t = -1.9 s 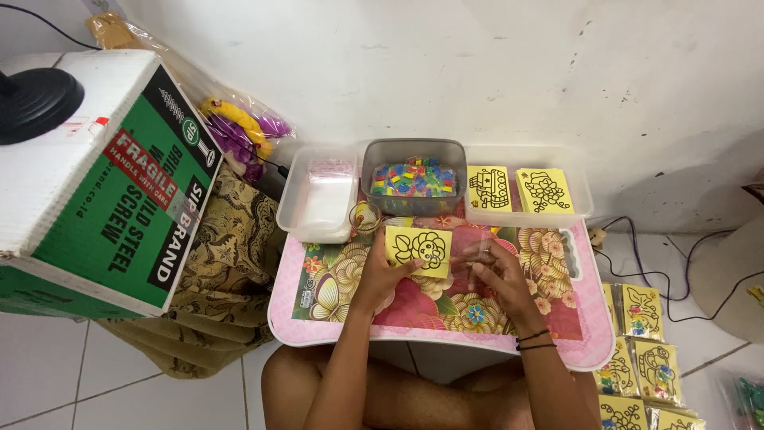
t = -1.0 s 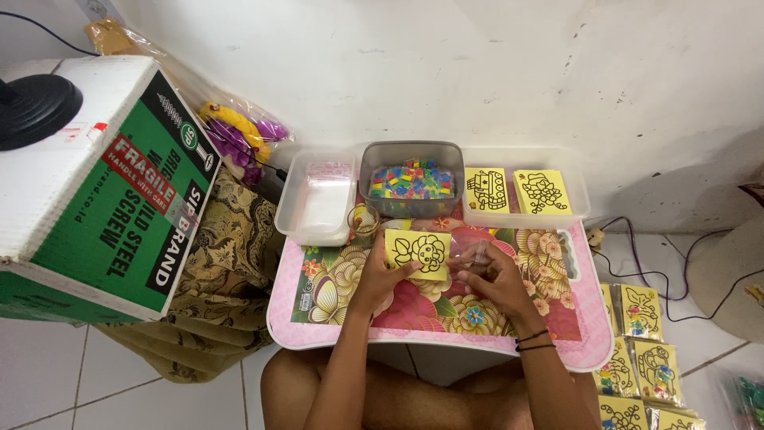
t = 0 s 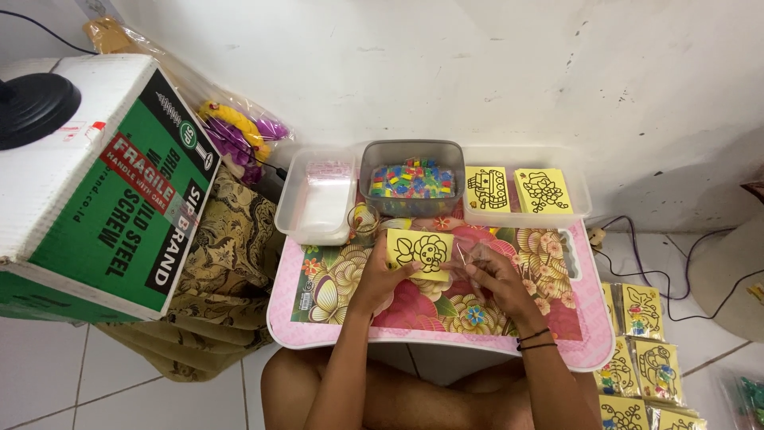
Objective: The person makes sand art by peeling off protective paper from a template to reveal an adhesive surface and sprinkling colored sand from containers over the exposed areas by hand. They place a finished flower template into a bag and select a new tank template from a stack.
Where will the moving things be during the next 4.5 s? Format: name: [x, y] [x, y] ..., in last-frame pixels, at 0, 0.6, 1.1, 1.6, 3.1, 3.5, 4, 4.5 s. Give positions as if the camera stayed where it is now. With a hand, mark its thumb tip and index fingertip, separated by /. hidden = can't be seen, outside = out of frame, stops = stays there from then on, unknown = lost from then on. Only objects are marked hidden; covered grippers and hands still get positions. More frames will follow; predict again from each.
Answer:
left hand: [421, 269]/[407, 234] [416, 285]/[402, 231] [415, 277]/[402, 228] [414, 268]/[403, 228] [402, 246]/[398, 224] stops
right hand: [470, 266]/[465, 269] [473, 266]/[473, 267] [472, 265]/[472, 265] [471, 261]/[461, 251] [512, 211]/[501, 215] [430, 181]/[426, 178] [424, 193]/[412, 195] [421, 172]/[412, 175]

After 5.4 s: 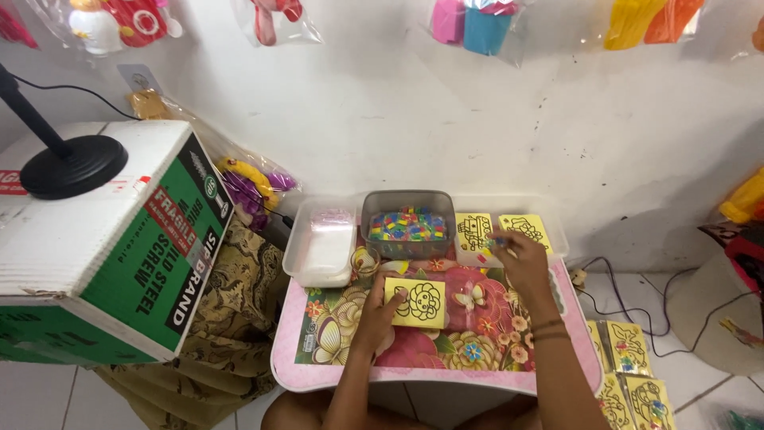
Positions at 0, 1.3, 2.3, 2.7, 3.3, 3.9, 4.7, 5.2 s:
yellow flower template card: [414, 302] [415, 303] [418, 308] [419, 308] [420, 310] [427, 311] [432, 312] [433, 301]
bunch of small colored sand packets: [494, 244] [433, 300] [429, 307] [430, 306] [429, 307] [425, 302] [428, 301] [422, 297]
left hand: [404, 293]/[401, 275] [402, 293]/[402, 279] [418, 298]/[411, 285] [418, 298]/[412, 284] [412, 295]/[410, 283] [418, 301]/[417, 292] [414, 300]/[420, 292] [414, 296]/[411, 287]
right hand: [492, 252]/[490, 235] [441, 300]/[460, 276] [432, 308]/[437, 303] [444, 299]/[439, 301] [436, 308]/[440, 308] [440, 301]/[448, 309] [441, 304]/[449, 307] [492, 278]/[460, 283]

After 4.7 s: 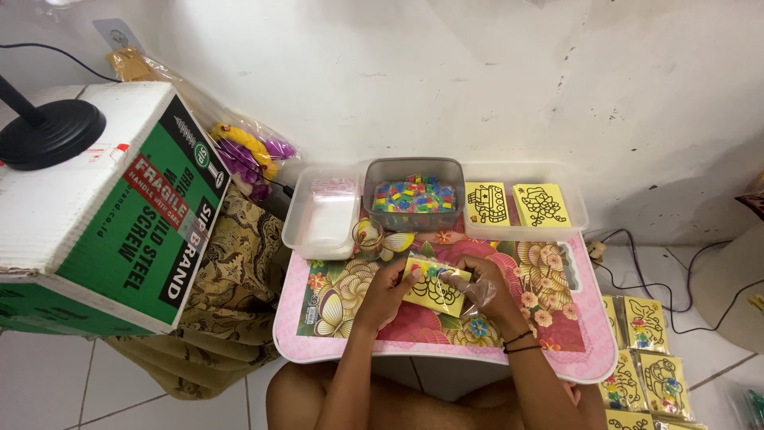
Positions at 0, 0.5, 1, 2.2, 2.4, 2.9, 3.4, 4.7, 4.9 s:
yellow flower template card: [436, 285] [437, 274] [444, 268] [431, 273] [429, 273] [436, 277] [441, 292] [443, 299] [442, 301]
clear plastic bag: [454, 288] [451, 270] [448, 257] [430, 263] [428, 263] [435, 267] [440, 285] [441, 289] [441, 293]
bunch of small colored sand packets: [432, 275] [425, 271] [430, 270] [420, 277] [418, 278] [426, 283] [431, 299] [432, 306] [432, 308]
left hand: [418, 273]/[425, 265] [416, 269]/[414, 260] [433, 284]/[419, 282] [420, 281]/[422, 266] [419, 282]/[423, 264] [424, 284]/[426, 262] [411, 267]/[421, 280] [414, 272]/[416, 258] [416, 273]/[420, 264]
right hand: [445, 278]/[454, 281] [502, 252]/[467, 256] [459, 268]/[456, 262] [458, 274]/[452, 277] [456, 275]/[451, 275] [458, 271]/[464, 233] [457, 277]/[466, 233] [458, 279]/[454, 260] [455, 273]/[453, 258]

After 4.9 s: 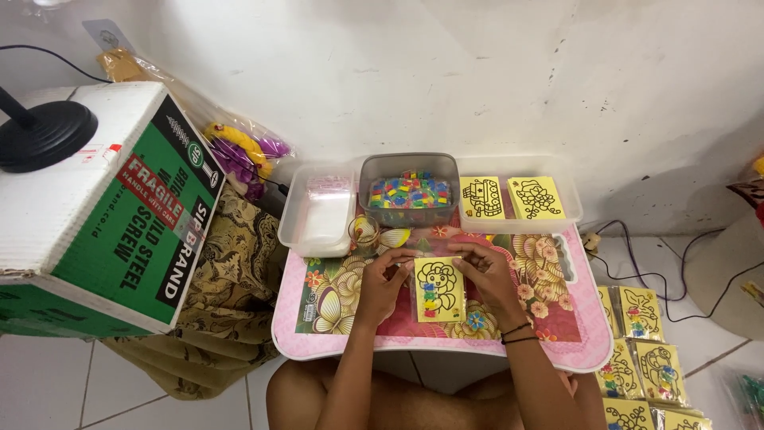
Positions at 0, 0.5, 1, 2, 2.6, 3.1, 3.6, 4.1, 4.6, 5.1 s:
yellow flower template card: [439, 289] [436, 285] [437, 284] [446, 273] [443, 269] [445, 268] [453, 281] [449, 283] stops
clear plastic bag: [438, 282] [435, 283] [436, 282] [446, 273] [443, 269] [445, 268] [453, 281] [448, 283] stops
bunch of small colored sand packets: [430, 296] [425, 292] [427, 291] [436, 277] [436, 271] [436, 277] [440, 286] [438, 289] stops
left hand: [412, 263]/[417, 254] [406, 259]/[411, 254] [405, 252]/[412, 261] [442, 277]/[438, 255] [441, 276]/[436, 252] [440, 277]/[437, 252] [442, 288]/[446, 262] [428, 273]/[410, 232] [425, 271]/[414, 235] [426, 275]/[415, 239]
right hand: [452, 262]/[450, 246] [450, 262]/[452, 260] [452, 255]/[451, 258] [458, 252]/[459, 240] [443, 271]/[449, 248] [462, 262]/[474, 240] [462, 266]/[467, 253] [462, 267]/[469, 247] [459, 266]/[464, 264] [464, 276]/[462, 266]

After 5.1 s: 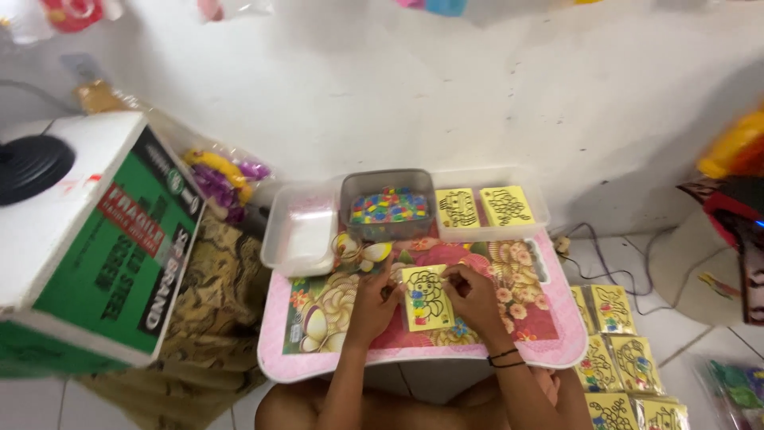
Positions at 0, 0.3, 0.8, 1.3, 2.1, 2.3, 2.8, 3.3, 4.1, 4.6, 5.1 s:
yellow flower template card: [427, 297] [466, 273] [644, 290] [640, 306] [583, 293] [581, 292] [579, 301] stops
clear plastic bag: [426, 297] [466, 273] [644, 290] [640, 306] [583, 293] [581, 292] [579, 301] stops
bunch of small colored sand packets: [418, 305] [446, 278] [613, 296] [617, 320] hidden hidden hidden hidden hidden hidden hidden
left hand: [407, 289]/[394, 254] [394, 292]/[397, 264] [396, 283]/[399, 277] [389, 282]/[392, 276] [389, 281]/[392, 277] [389, 281]/[392, 277] [389, 280]/[391, 276] [389, 280]/[393, 275] [392, 279]/[396, 273] [399, 279]/[405, 276] [390, 276]/[400, 274]
right hand: [444, 287]/[441, 277] [478, 274]/[478, 266] [656, 294]/[655, 283] [648, 314]/[648, 302] [571, 304]/[577, 289] [556, 309]/[562, 293] [574, 311]/[586, 290] [571, 309]/[590, 293] [602, 253]/[624, 233] [451, 248]/[446, 225] [409, 270]/[417, 273]

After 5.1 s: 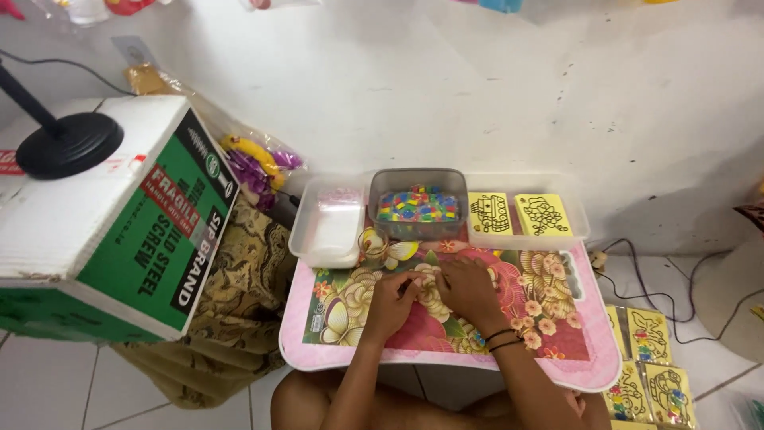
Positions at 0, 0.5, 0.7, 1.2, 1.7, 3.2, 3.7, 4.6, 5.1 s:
clear plastic bag: hidden hidden hidden hidden hidden [466, 267] [458, 271] [451, 262] [445, 264]
left hand: [418, 280]/[428, 278] [365, 223]/[372, 219] [336, 213]/[338, 213] [348, 241]/[331, 228] [350, 251]/[337, 239] [477, 297]/[464, 271] [441, 279]/[430, 248] [429, 269]/[432, 255] [433, 269]/[431, 285]
right hand: [437, 274]/[445, 279] [440, 268]/[454, 282] [447, 267]/[459, 280] [448, 267]/[462, 283] [449, 266]/[462, 281] [487, 247]/[485, 252] [492, 245]/[491, 250] [479, 253]/[479, 250] [482, 250]/[480, 252]

